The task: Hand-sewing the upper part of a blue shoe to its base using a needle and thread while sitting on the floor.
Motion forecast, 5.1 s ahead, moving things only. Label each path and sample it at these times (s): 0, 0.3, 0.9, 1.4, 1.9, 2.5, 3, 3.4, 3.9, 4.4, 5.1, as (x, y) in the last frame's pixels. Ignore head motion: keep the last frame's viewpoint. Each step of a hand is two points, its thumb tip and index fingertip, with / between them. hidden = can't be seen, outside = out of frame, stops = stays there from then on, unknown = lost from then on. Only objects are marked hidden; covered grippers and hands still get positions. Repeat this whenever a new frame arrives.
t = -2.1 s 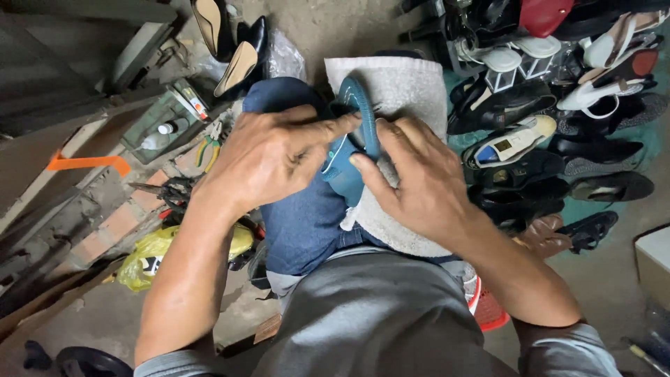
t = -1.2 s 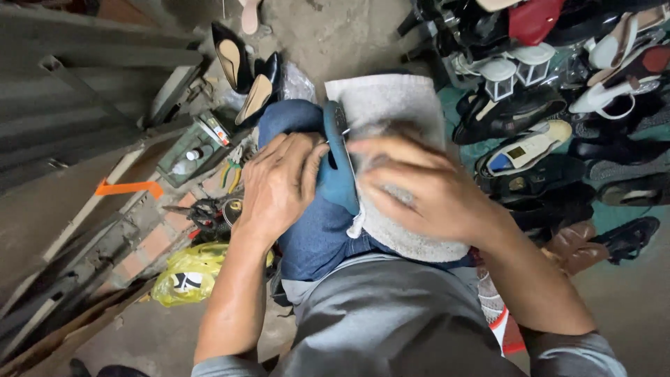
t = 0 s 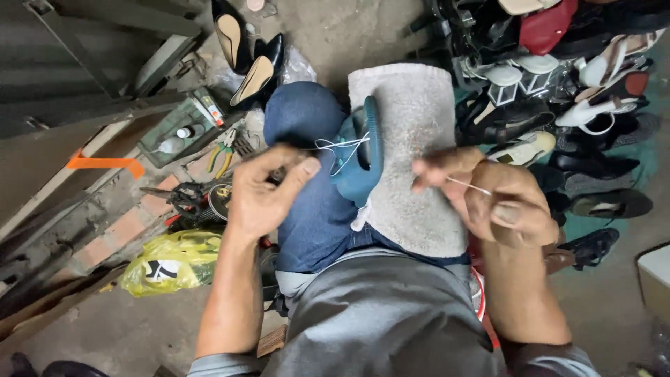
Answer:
blue sandal: (358, 155) (369, 148) (372, 139) (367, 138) (374, 135) (375, 140) (383, 136) (406, 156) (415, 164) stops
sewing awl: (304, 157) (343, 147) (357, 157) (255, 202) (263, 161) (354, 174) (366, 163) (377, 151) (416, 140) (413, 141) hidden
white thread: (343, 147) (353, 130) (359, 131) (339, 151) (330, 141) (383, 136) (384, 141) (347, 137) (310, 148) (306, 151) (428, 151)
left hand: (317, 165)/(313, 170) (337, 138)/(328, 141) (362, 150)/(351, 146) (262, 212)/(267, 217) (280, 168)/(272, 149) (364, 165)/(364, 149) (370, 166)/(367, 140) (348, 188)/(358, 164) (388, 163)/(409, 149) (382, 174)/(398, 147) (382, 160)/(403, 141)
right hand: (495, 215)/(479, 222) (368, 170)/(392, 104) (372, 161)/(412, 174) (386, 160)/(412, 152) (472, 112)/(487, 92) (399, 186)/(416, 111) (388, 170)/(422, 171) (419, 159)/(434, 169) (432, 165)/(436, 160) (424, 174)/(431, 166) (397, 181)/(425, 148)

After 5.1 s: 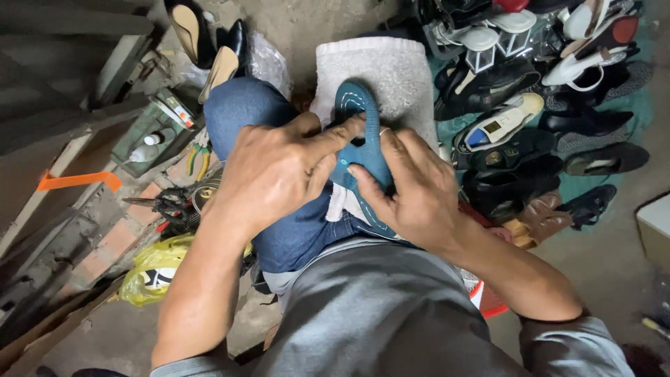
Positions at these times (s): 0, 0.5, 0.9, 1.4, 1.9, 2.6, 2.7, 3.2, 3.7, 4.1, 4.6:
blue sandal: (361, 152) (348, 190) (356, 190) (333, 189) (327, 180) (327, 161) (333, 158) (333, 158) (333, 155) (336, 161) (339, 163)
sewing awl: hidden hidden (330, 135) (322, 126) (295, 141) (265, 158) (291, 153) (310, 140) (315, 163) (311, 158) (314, 164)
white thread: (383, 131) (345, 160) (342, 138) (333, 128) (314, 132) (292, 136) (303, 122) (317, 116) (320, 127) stops
left hand: (337, 147)/(355, 124) (288, 167)/(297, 147) (304, 160)/(304, 150) (303, 143)/(299, 138) (307, 128)/(288, 134) (286, 156)/(258, 179) (282, 152)/(272, 177) (301, 147)/(296, 148) (299, 150)/(294, 181) (308, 151)/(300, 175) (305, 152)/(308, 160)
right hand: (357, 166)/(378, 128) (334, 207)/(340, 158) (350, 146)/(351, 118) (361, 142)/(350, 124) (350, 131)/(319, 101) (378, 151)/(359, 143) (404, 165)/(388, 154) (350, 153)/(367, 89) (335, 158)/(356, 120) (343, 166)/(372, 159) (343, 167)/(372, 157)

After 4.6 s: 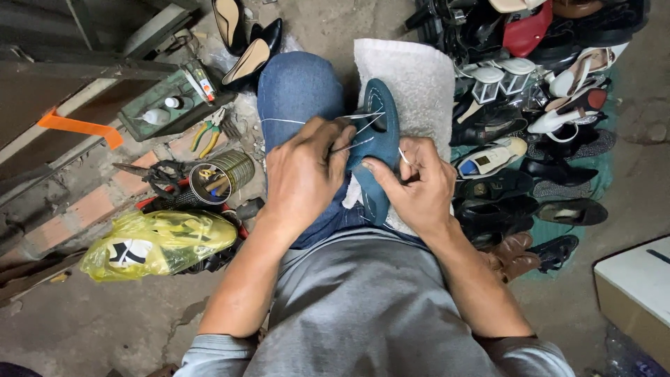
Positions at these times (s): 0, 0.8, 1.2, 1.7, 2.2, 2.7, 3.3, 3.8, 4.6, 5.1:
blue sandal: (377, 149) (382, 148) (383, 149) (367, 135) (408, 164) (403, 139) (378, 117) (377, 120) (390, 144) (350, 137)
sewing awl: (354, 146) hidden hidden (253, 158) (302, 148) (356, 138) (359, 170) (335, 154) (303, 134) (284, 134)
white thread: (361, 119) (367, 110) (372, 111) (323, 122) (349, 144) (395, 134) (401, 142) (385, 141) (381, 229) (316, 181)
left hand: (350, 132)/(346, 142) (361, 126)/(369, 118) (357, 130)/(366, 112) (256, 170)/(251, 175) (256, 144)/(241, 120) (364, 131)/(371, 127) (375, 155)/(386, 143) (369, 151)/(379, 142) (289, 150)/(290, 143) (265, 153)/(265, 135)
right hand: (368, 161)/(398, 155) (375, 165)/(403, 152) (376, 162)/(404, 150) (372, 141)/(399, 130) (495, 133)/(480, 151) (423, 147)/(436, 152) (475, 124)/(467, 138) (411, 132)/(417, 97) (360, 169)/(383, 165) (324, 174)/(347, 150)

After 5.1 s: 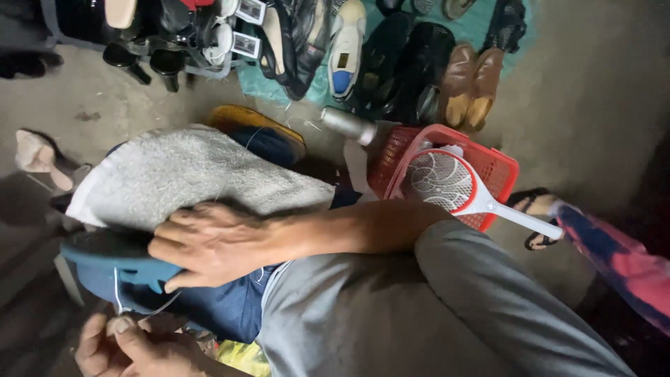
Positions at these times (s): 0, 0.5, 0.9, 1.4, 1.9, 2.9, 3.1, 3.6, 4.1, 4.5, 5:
blue sandal: (126, 267) (199, 238) (212, 218) (279, 123) (269, 126) (243, 158) (224, 150) (227, 172) (176, 192) (173, 217) (176, 207)
sewing awl: (117, 293) (134, 273) (150, 254) (67, 312) (78, 287) (106, 272) (114, 278) (138, 265) (113, 266) (105, 244) (129, 214)
white thread: (162, 306) (198, 280) (207, 232) (298, 154) (281, 150) (264, 180) (241, 171) (240, 182) (191, 203) (176, 221) (181, 216)
left hand: (115, 326)/(99, 318) (139, 306)/(93, 303) (164, 286)/(147, 263) (90, 338)/(76, 321) (95, 318)/(89, 296) (127, 300)/(121, 278) (133, 304)/(128, 286) (149, 288)/(149, 271) (129, 292)/(118, 278) (118, 279)/(116, 260) (148, 255)/(124, 232)
right hand: (170, 287)/(165, 249) (212, 236)/(219, 217) (220, 219)/(209, 196) (301, 113)/(276, 85) (287, 114)/(271, 92) (249, 155)/(227, 114) (221, 129)/(223, 118) (206, 145)/(216, 144) (180, 183)/(177, 167) (184, 214)/(169, 191) (191, 207)/(173, 180)

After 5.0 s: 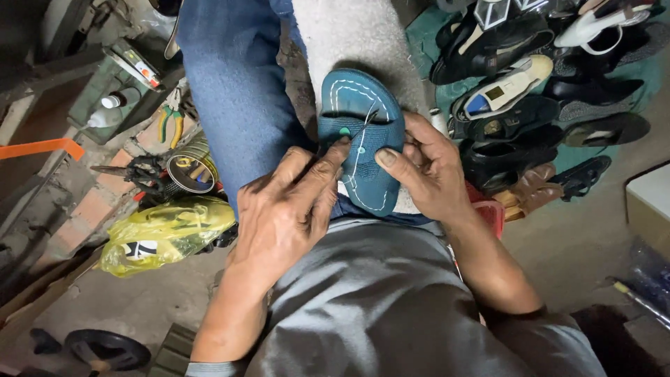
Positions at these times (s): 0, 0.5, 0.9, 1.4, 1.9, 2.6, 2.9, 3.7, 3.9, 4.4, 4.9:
blue sandal: (361, 141) (358, 141) (329, 135) (320, 142) (307, 152) (317, 160) (321, 162) (317, 166) (315, 161) (321, 162) (328, 151)
sewing awl: (358, 128) (362, 122) (312, 118) hidden hidden (302, 113) (304, 114) (272, 158) (257, 171) (274, 174) (298, 179)
white thread: (358, 152) (356, 150) (306, 147) (340, 135) (281, 156) (320, 145) (321, 113) (293, 141) (281, 147) (303, 141) (301, 135)
left hand: (330, 173)/(341, 141) (328, 171)/(341, 139) (272, 167)/(298, 127) (275, 161)/(305, 129) (266, 148)/(280, 128) (272, 137)/(276, 124) (284, 144)/(285, 125) (298, 170)/(258, 172) (255, 185)/(234, 187) (262, 168)/(265, 185) (292, 174)/(289, 173)
right hand: (383, 157)/(381, 117) (378, 160)/(379, 116) (323, 166)/(337, 117) (313, 177)/(335, 129) (304, 191)/(319, 131) (354, 173)/(344, 165) (341, 129)/(331, 112) (340, 140)/(296, 114) (335, 134)/(291, 113) (389, 188)/(376, 188) (325, 168)/(336, 130)

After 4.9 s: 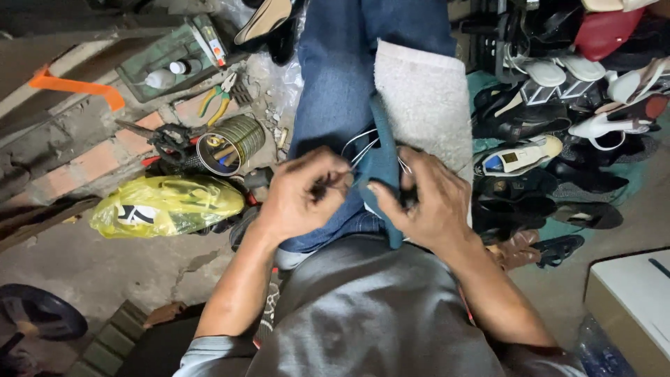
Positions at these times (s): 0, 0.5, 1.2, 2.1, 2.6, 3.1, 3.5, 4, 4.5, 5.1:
blue sandal: (381, 168) (384, 163) (388, 164) (380, 166) (380, 157) (386, 166) (384, 163) (384, 163) (387, 167) (457, 183)
sewing awl: (351, 185) (355, 164) (361, 134) (323, 176) (289, 144) (372, 187) (367, 186) (367, 188) (367, 189) (409, 194)
white thread: (361, 147) (379, 131) (383, 131) (361, 156) (339, 110) (319, 136) (320, 133) (317, 136) (312, 134) (325, 126)
left hand: (344, 180)/(346, 178) (362, 136)/(355, 145) (363, 141)/(370, 130) (321, 195)/(318, 190) (280, 125)/(284, 101) (361, 179)/(372, 144) (358, 159)/(376, 143) (355, 160)/(378, 141) (354, 194)/(379, 139) (424, 171)/(409, 143)
right hand: (374, 182)/(397, 151) (391, 178)/(403, 152) (395, 179)/(409, 155) (392, 188)/(396, 171) (393, 175)/(410, 148) (416, 203)/(426, 225) (501, 224)/(495, 246) (420, 189)/(412, 174) (411, 203)/(405, 181) (427, 268)/(485, 173)

